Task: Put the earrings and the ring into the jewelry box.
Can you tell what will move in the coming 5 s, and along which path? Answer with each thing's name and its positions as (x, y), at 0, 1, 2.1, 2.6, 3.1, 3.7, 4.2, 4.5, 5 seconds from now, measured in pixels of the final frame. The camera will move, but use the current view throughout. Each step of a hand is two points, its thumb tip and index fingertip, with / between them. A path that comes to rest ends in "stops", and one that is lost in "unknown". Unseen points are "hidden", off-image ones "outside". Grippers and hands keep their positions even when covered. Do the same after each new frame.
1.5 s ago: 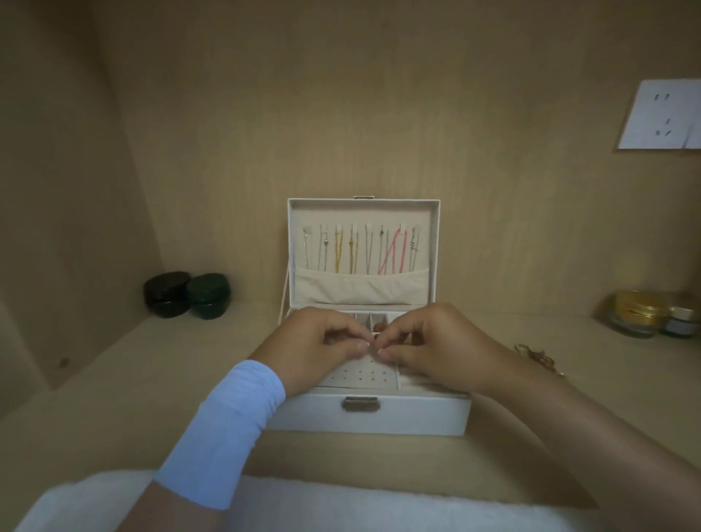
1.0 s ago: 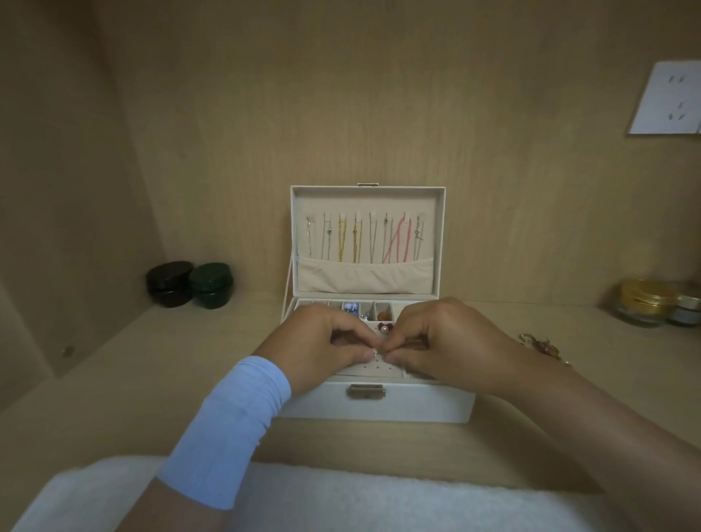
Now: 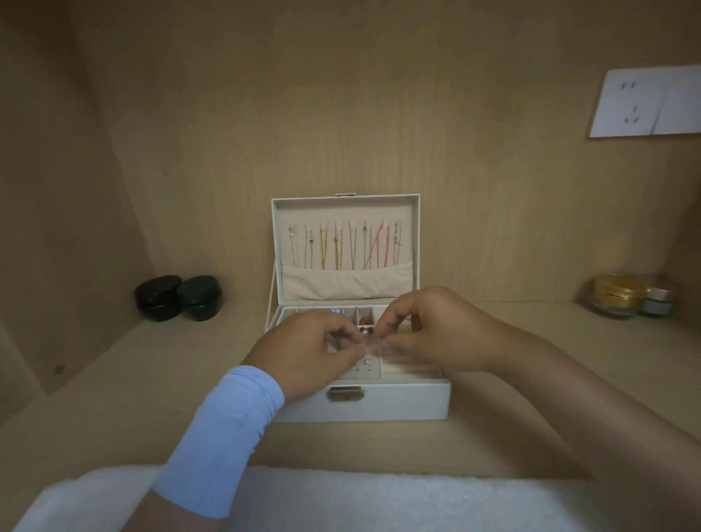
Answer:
gold flower earring: hidden hidden (467, 322) (362, 301) (351, 315) (343, 330) (342, 339) (344, 347) (348, 348)
ornate silver ring: hidden hidden (443, 305) (354, 315) (344, 316) hidden hidden hidden (376, 311)
left hand: (366, 347)/(364, 343) (506, 329)/(513, 329) (438, 300)/(446, 301) (355, 309)/(365, 305) (347, 307)/(356, 304) (318, 305)/(326, 301) (320, 302)/(328, 301) (328, 305)/(336, 300) (380, 308)/(375, 306)
right hand: (380, 346)/(378, 341) (519, 331)/(511, 328) (476, 322)/(473, 322) (366, 302)/(365, 301) (357, 313)/(350, 306) (344, 334)/(342, 331) (342, 338)/(346, 340) (343, 338)/(347, 347) (381, 314)/(378, 305)

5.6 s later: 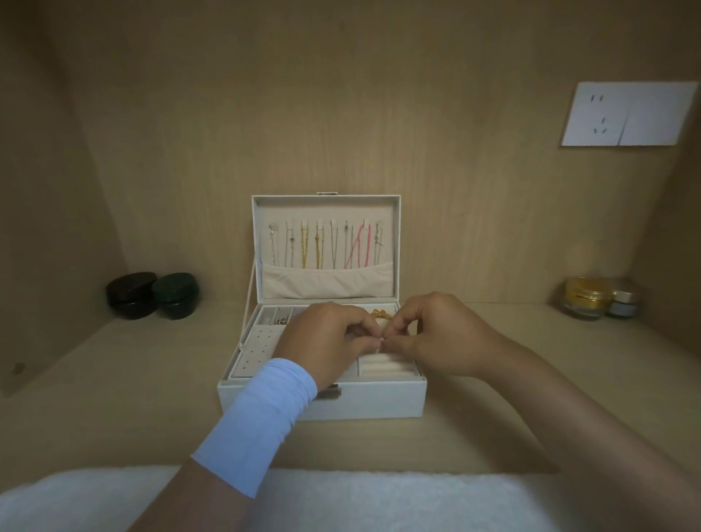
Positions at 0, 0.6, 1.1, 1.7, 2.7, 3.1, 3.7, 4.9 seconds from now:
amber and gold earring: hidden hidden hidden (500, 349) (473, 300) (403, 288) (317, 270) (340, 300)
left hand: (384, 344)/(383, 337) (377, 346)/(384, 343) (391, 341)/(392, 330) (486, 325)/(494, 323) (465, 301)/(468, 296) (393, 287)/(398, 281) (316, 281)/(313, 275) (333, 305)/(340, 302)
right hand: (382, 343)/(388, 345) (381, 347)/(383, 348) (408, 324)/(401, 326) (508, 332)/(504, 337) (480, 320)/(471, 319) (407, 297)/(400, 296) (323, 272)/(324, 266) (347, 304)/(338, 294)

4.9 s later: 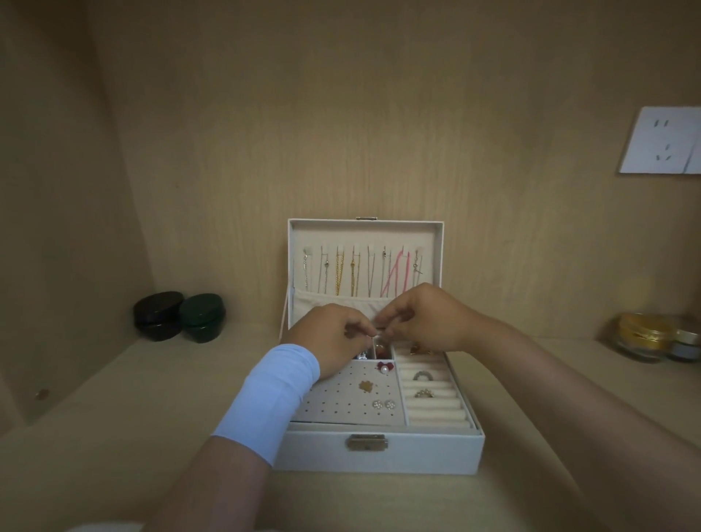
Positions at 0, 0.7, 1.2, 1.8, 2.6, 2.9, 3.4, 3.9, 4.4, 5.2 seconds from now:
amber and gold earring: (379, 332) (380, 336) (379, 334) (380, 336) (382, 342) stops
thin ring with small stone: hidden hidden hidden hidden hidden hidden hidden (535, 386) (543, 355) (433, 344)
left hand: (372, 338)/(379, 335) (368, 334)/(380, 333) (368, 330)/(378, 331) (370, 333)/(380, 332) (379, 341)/(384, 333) (378, 338)/(381, 329) (510, 340)/(517, 335) (530, 387)/(534, 394) (552, 365)/(560, 360) (434, 350)/(436, 344)
right hand: (386, 337)/(375, 325) (382, 340)/(377, 339) (377, 322)/(382, 330) (381, 328)/(379, 331) (386, 326)/(380, 328) (388, 326)/(386, 334) (555, 366)/(545, 363) (548, 388)/(537, 382) (556, 360)/(550, 366) (435, 345)/(436, 342)

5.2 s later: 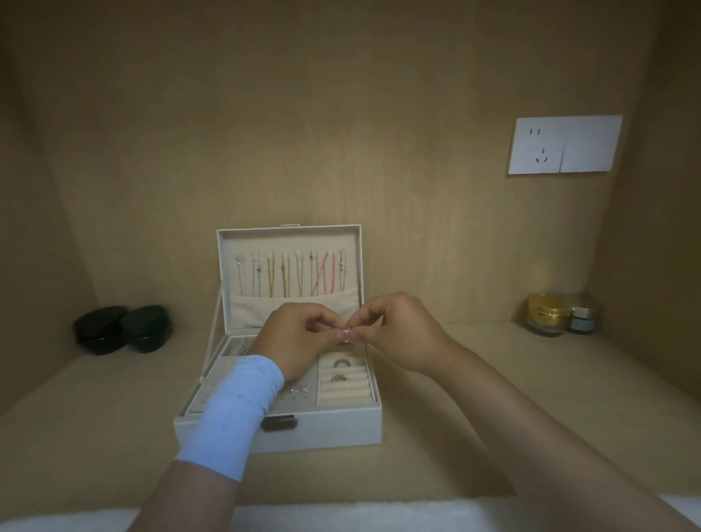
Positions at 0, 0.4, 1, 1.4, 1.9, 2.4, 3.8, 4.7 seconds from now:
thin ring with small stone: (346, 333) (343, 338) (340, 349) (341, 352) stops
chunky gold ring: hidden hidden hidden hidden hidden (460, 373) (341, 380) (342, 384)
left hand: (346, 338)/(346, 332) (342, 335)/(343, 334) (334, 348)/(342, 348) (337, 346)/(347, 346) (447, 353)/(455, 355) (458, 370)/(468, 371) (339, 384)/(338, 380) (347, 377)/(348, 374)
right hand: (347, 333)/(348, 331) (346, 337)/(344, 335) (346, 351)/(341, 353) (371, 326)/(358, 331) (468, 373)/(466, 377) (463, 365)/(461, 372) (344, 380)/(337, 376) (361, 363)/(359, 361)

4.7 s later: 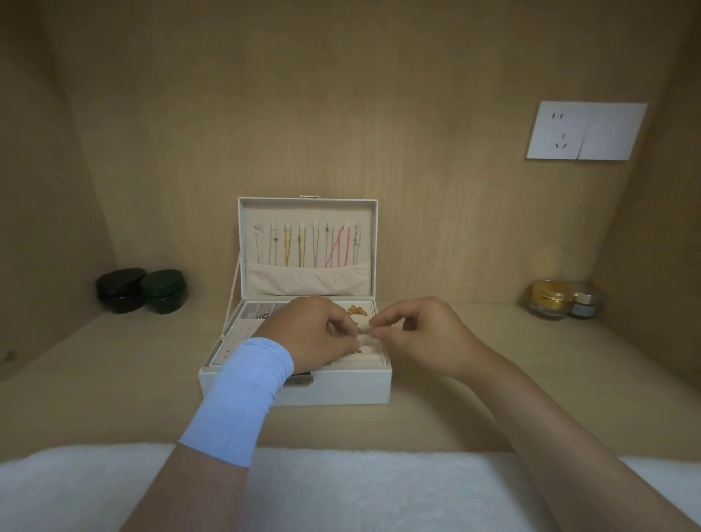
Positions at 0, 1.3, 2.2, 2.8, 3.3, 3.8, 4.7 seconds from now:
small silver stud earring: hidden (461, 345) (353, 308) (271, 326) (278, 328) (281, 337) (281, 337)
gold flower earring: hidden (447, 347) (330, 294) (264, 295) (264, 299) (270, 299) (282, 301)
left hand: (360, 341)/(361, 339) (457, 338)/(459, 338) (327, 298)/(332, 301) (260, 293)/(264, 295) (262, 299)/(265, 298) (266, 301)/(266, 285) (280, 305)/(278, 287)
right hand: (374, 329)/(371, 328) (476, 348)/(475, 348) (355, 308)/(346, 299) (267, 326)/(269, 324) (279, 327)/(282, 329) (296, 306)/(280, 313) (280, 303)/(277, 294)

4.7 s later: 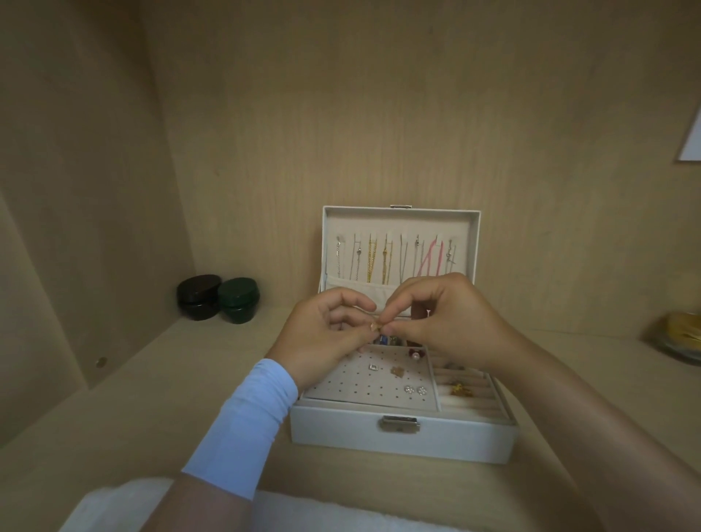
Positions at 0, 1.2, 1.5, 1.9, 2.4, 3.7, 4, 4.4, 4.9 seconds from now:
gold flower earring: (377, 327) (411, 351) (409, 357) (403, 365) (408, 368) (398, 370) (398, 370) (398, 370) hidden
red and pearl earring: hidden hidden hidden hidden hidden (554, 389) (557, 384) (563, 359) (539, 327)
left hand: (378, 333)/(375, 311) (370, 357)/(378, 357) (407, 370)/(404, 365) (403, 365)/(400, 366) (399, 364)/(400, 363) (548, 374)/(549, 366) (554, 384)/(555, 380) (560, 366)/(557, 363) (538, 328)/(543, 330)
right hand: (380, 332)/(379, 322) (414, 352)/(408, 348) (412, 363)/(410, 358) (411, 368)/(412, 367) (416, 372)/(410, 371) (554, 387)/(559, 386) (561, 382)/(561, 385) (569, 354)/(563, 359) (538, 379)/(530, 371)

